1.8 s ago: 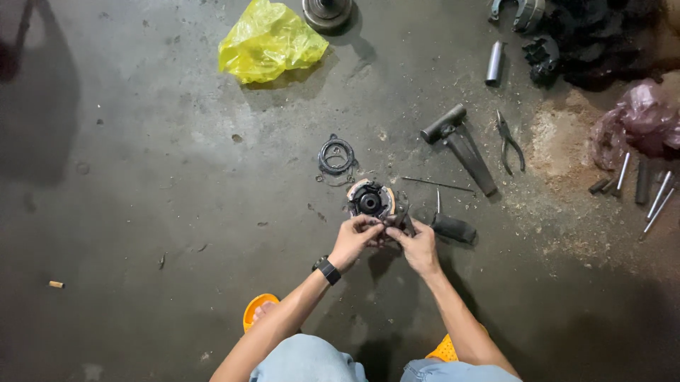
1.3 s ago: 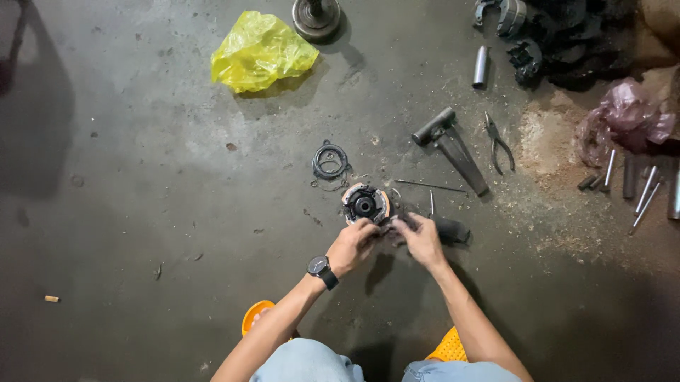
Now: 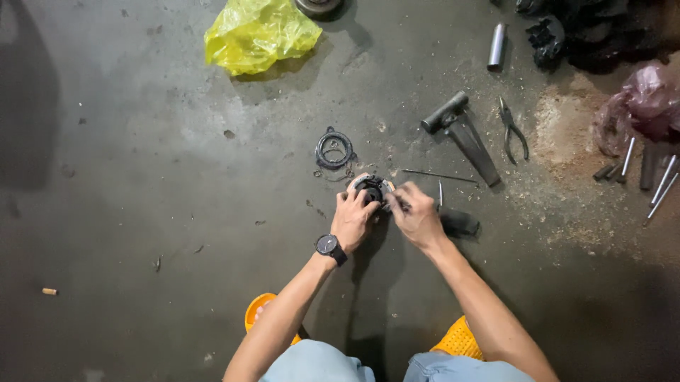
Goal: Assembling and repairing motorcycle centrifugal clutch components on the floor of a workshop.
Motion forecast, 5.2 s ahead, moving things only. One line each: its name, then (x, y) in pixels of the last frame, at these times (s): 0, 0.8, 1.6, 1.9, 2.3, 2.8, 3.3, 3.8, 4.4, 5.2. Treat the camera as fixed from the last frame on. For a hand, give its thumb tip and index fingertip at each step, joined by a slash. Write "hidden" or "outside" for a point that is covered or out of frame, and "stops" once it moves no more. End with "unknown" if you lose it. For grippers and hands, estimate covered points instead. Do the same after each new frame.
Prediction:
round centrifugal clutch assembly: (371, 194) (373, 195) (370, 191) (374, 192) (375, 193) (379, 193) (380, 195) (380, 193) (382, 197) (382, 204)
black circlip pliers with curved handles: (402, 203) (444, 155) (441, 169) (452, 184) stops
thin metal hook rod: (440, 175) (440, 175) (451, 170) (431, 188) (400, 216) (404, 218) (395, 199) (378, 205) (375, 214) (368, 213)
left hand: (370, 214)/(378, 203) (364, 215)/(356, 185) (373, 219)/(355, 179) (375, 222)/(358, 182) (377, 219)/(358, 183) (375, 222)/(365, 174) (345, 209)/(342, 188) (364, 198)/(359, 169) (363, 203)/(363, 178) (359, 204)/(367, 180)
right hand: (389, 197)/(391, 197) (435, 176)/(439, 167) (457, 141)/(468, 138) (477, 143)/(472, 146) (395, 212)/(396, 209) (403, 217)/(403, 211) (400, 196)/(405, 201) (387, 204)/(389, 205) (379, 217)/(376, 214) (372, 222)/(373, 217)

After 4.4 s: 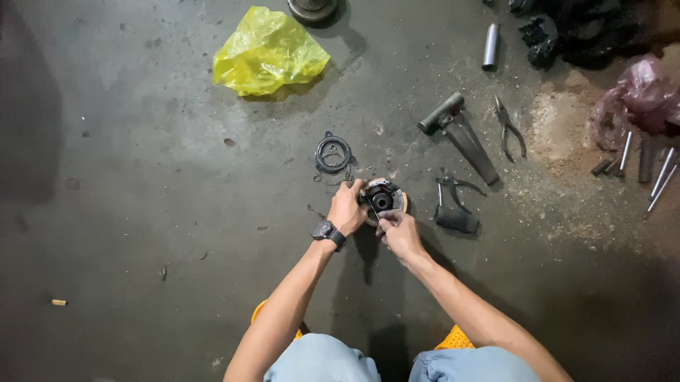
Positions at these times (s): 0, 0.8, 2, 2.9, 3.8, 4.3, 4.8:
round centrifugal clutch assembly: (384, 201) (384, 207) (388, 214) (385, 210) (387, 211) (391, 212) (386, 218)
thin metal hook rod: (378, 218) (373, 223) (383, 197) (396, 216) (388, 224) (386, 226) (381, 203)
left hand: (365, 207)/(365, 182) (361, 207)/(368, 184) (367, 208)/(368, 191) (372, 218)/(366, 192) (371, 217)/(372, 186) (370, 215)/(375, 188) (375, 207)/(377, 193)
right hand: (381, 220)/(378, 217) (375, 225)/(375, 221) (390, 197)/(391, 195) (400, 218)/(401, 213) (392, 226)/(394, 225) (389, 228)/(389, 234) (392, 213)/(391, 210)

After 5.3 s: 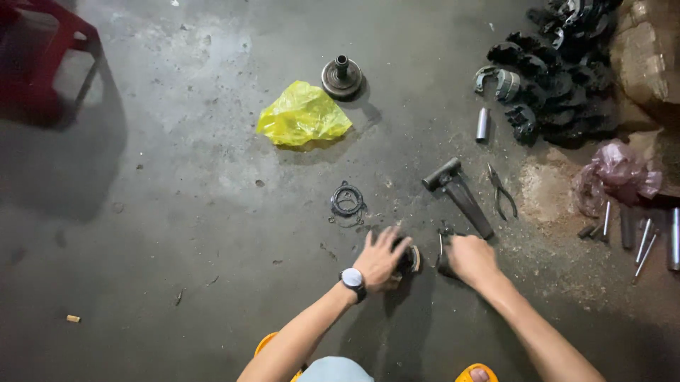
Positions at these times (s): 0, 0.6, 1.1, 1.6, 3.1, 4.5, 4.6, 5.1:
round centrifugal clutch assembly: (402, 258) (388, 245) (390, 243) (395, 243) (393, 246) (393, 255) stops
thin metal hook rod: (395, 245) (402, 244) (394, 247) (400, 255) (402, 247) (390, 267) (393, 264) hidden
left hand: (399, 269)/(403, 231) (378, 263)/(366, 238) (377, 260)/(369, 237) (378, 258)/(371, 238) (380, 251)/(377, 226) (375, 251)/(380, 236) (376, 251)/(380, 237) (380, 244)/(374, 233)
right hand: (448, 250)/(448, 248) (405, 246)/(406, 243) (400, 251)/(403, 247) (402, 260)/(404, 253) (407, 250)/(409, 246) (395, 268)/(394, 270) (399, 264)/(396, 269) (385, 247)/(387, 242)

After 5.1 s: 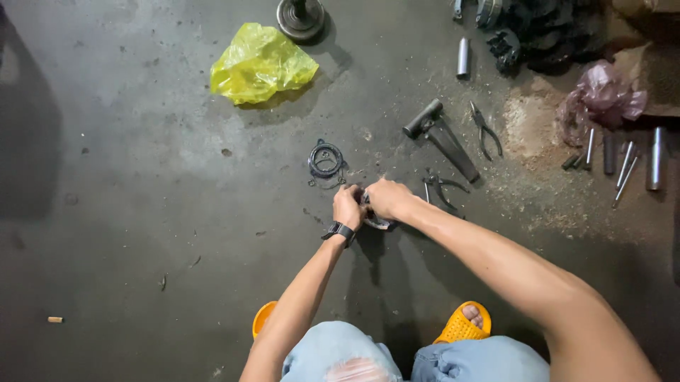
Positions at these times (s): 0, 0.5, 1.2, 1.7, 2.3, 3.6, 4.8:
thin metal hook rod: hidden hidden (408, 192) (386, 169) (361, 143) (383, 213) (383, 219)
left hand: (367, 204)/(360, 193) (370, 192)/(362, 188) (382, 218)/(366, 180) (366, 224)/(352, 191) (371, 224)/(364, 188) (368, 211)/(363, 183) (366, 209)/(365, 194)
right hand: (372, 206)/(375, 200) (368, 200)/(365, 196) (418, 194)/(417, 190) (394, 195)/(396, 194) (357, 183)/(360, 177) (391, 218)/(392, 214) (388, 222)/(388, 223)

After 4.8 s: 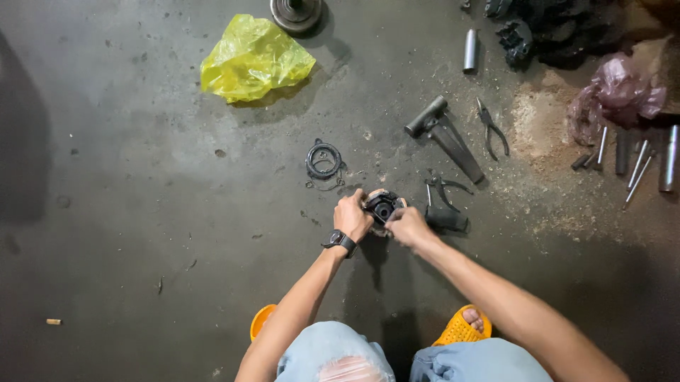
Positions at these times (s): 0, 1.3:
round centrifugal clutch assembly: (382, 210) (381, 193)
black circlip pliers with curved handles: (441, 185) (440, 170)
thin metal hook rod: (382, 220) (511, 215)
left hand: (365, 212)/(365, 196) (372, 208)/(359, 181)
right hand: (388, 223)/(388, 224) (437, 183)/(450, 160)

